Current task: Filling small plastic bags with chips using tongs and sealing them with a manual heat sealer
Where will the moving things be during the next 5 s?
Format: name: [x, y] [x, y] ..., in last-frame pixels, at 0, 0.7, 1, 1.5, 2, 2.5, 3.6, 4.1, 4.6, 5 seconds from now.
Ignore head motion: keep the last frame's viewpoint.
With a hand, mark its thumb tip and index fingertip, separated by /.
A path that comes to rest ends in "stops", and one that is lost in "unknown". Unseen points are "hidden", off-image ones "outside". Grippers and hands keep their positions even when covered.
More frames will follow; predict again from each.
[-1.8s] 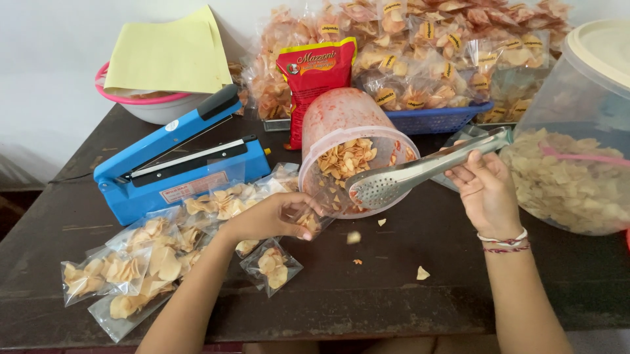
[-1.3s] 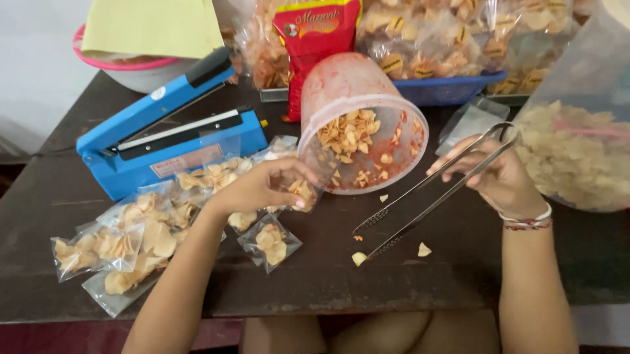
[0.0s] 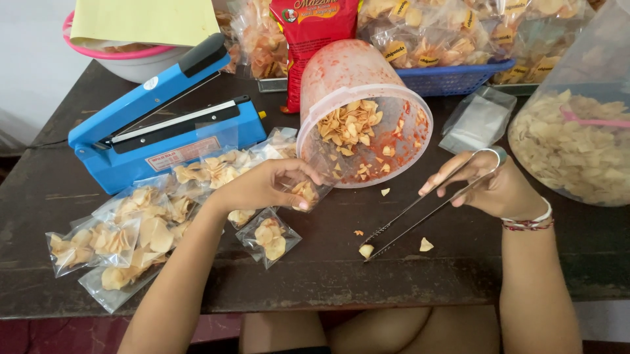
metal tongs: [433, 204] [486, 144] [477, 142] [457, 129] [349, 168] stops
small clear bag of chips: [306, 192] [317, 206] [316, 206] [312, 199] [307, 174] [339, 190] [353, 193] [355, 195] [356, 197] [354, 202]
single pale chip: [366, 251] [361, 175] hidden hidden hidden hidden hidden hidden hidden hidden
left hand: [309, 207]/[321, 185] [320, 221]/[331, 205] [321, 220]/[333, 204] [316, 199]/[333, 186] [302, 164]/[317, 143] [347, 190]/[349, 179] [340, 171]/[349, 156] [352, 185]/[353, 166] [359, 189]/[359, 159] [358, 185]/[361, 174]
right hand: [450, 202]/[441, 192] [526, 142]/[526, 115] [518, 144]/[512, 110] [475, 136]/[475, 111] [363, 199]/[332, 196] [353, 203]/[351, 174] [370, 175]/[368, 166] [380, 172]/[368, 169] [364, 179]/[362, 174] [360, 183]/[359, 184]

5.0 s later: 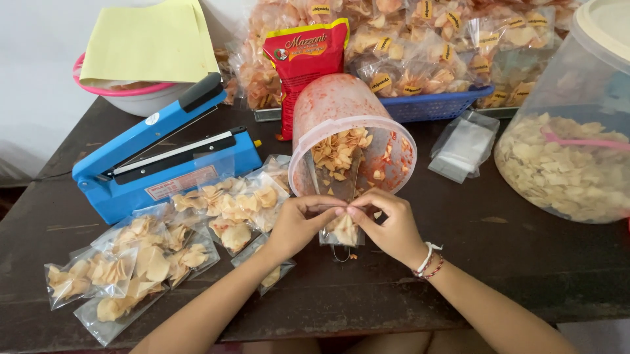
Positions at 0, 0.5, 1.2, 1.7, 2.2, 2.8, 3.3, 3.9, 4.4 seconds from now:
small clear bag of chips: [342, 226] [342, 236] [343, 240] [342, 241] [342, 242] [343, 240] [341, 235] stops
left hand: [344, 209]/[348, 199] [347, 217]/[351, 208] [345, 219]/[350, 212] [347, 222]/[352, 215] [347, 223]/[352, 216] [348, 221]/[353, 213] [345, 213]/[352, 206] [342, 207]/[352, 205] [338, 202]/[349, 204]
right hand: [347, 207]/[346, 209] [347, 212]/[348, 218] [351, 217]/[355, 223] [350, 217]/[355, 227] [351, 217]/[356, 227] [352, 215]/[356, 226] [351, 217]/[355, 221] stops

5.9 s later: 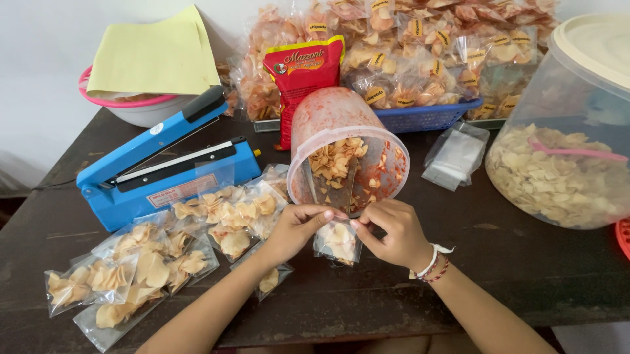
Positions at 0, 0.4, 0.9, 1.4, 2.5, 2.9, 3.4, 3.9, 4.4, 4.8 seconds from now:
left hand: [337, 210]/[348, 211] [335, 208]/[347, 211] [338, 212]/[347, 210] [342, 223]/[343, 214] [335, 221]/[335, 212] stops

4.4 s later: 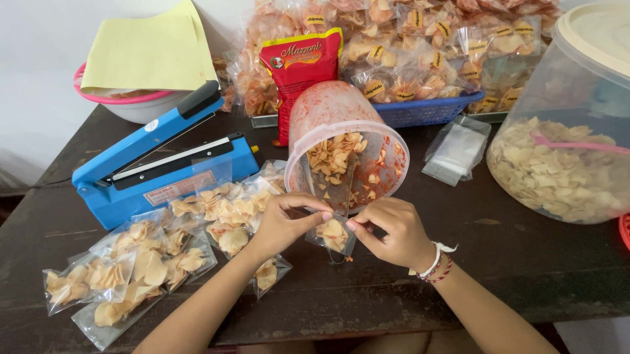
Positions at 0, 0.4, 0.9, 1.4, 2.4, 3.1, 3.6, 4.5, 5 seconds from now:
small clear bag of chips: [332, 233] [333, 233] [333, 231] [340, 230] [299, 180] [217, 144] [198, 165] [196, 168] [199, 170]
left hand: [331, 217]/[331, 210] [331, 217]/[333, 209] [330, 214]/[331, 208] [324, 206]/[336, 203] [299, 193]/[257, 161] [213, 152]/[203, 170] [195, 168]/[187, 180] [190, 174]/[188, 176] [188, 173]/[192, 179]
right hand: [350, 220]/[355, 227] [351, 218]/[355, 226] [354, 215]/[355, 222] [360, 213]/[364, 220] [373, 203]/[364, 201] [375, 200]/[367, 198] [362, 205]/[358, 205] [150, 103]/[163, 96] [177, 123]/[191, 120]

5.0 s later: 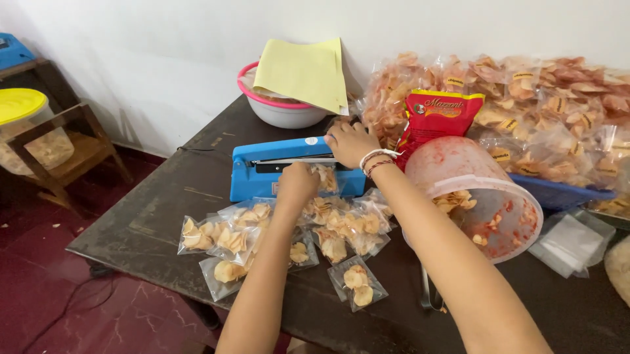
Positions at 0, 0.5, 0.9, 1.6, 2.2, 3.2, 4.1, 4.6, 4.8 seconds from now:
left hand: [313, 177]/[312, 184] [315, 176]/[312, 187] [317, 176]/[311, 186] [306, 159]/[315, 144] [304, 160]/[314, 146] [304, 159]/[314, 147] [299, 159]/[313, 148] stops
right hand: [327, 134]/[332, 135] [330, 139]/[333, 141] [330, 142]/[334, 144] [331, 144]/[335, 146] stops

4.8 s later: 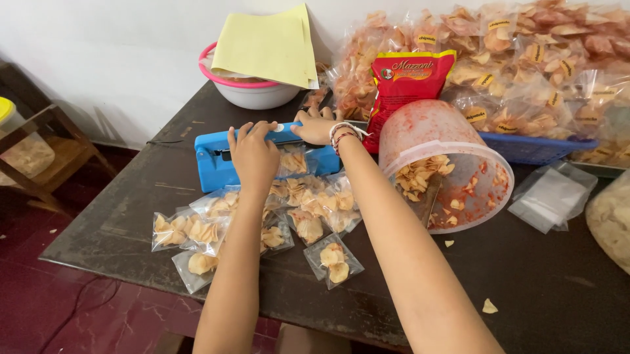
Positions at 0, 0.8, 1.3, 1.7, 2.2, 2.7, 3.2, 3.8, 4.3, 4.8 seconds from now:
small clear bag of chips: [292, 161] [292, 161] [292, 161] [292, 161] [292, 161] [312, 164] hidden hidden hidden [323, 137]
left hand: [261, 142]/[275, 127] [260, 143]/[274, 127] [260, 142]/[275, 127] [261, 142]/[274, 127] [269, 143]/[273, 125] [312, 179]/[297, 154] [302, 164]/[301, 156] [302, 160]/[300, 152] [308, 161]/[298, 140] [320, 148]/[325, 126]
right hand: [293, 126]/[299, 124] [292, 126]/[300, 128] [291, 126]/[298, 125] [293, 125]/[299, 125] [291, 124]/[298, 127] [294, 126]/[298, 126] [292, 126]/[299, 120] [297, 129]/[296, 93] [381, 225]/[376, 206] [430, 216]/[423, 202]

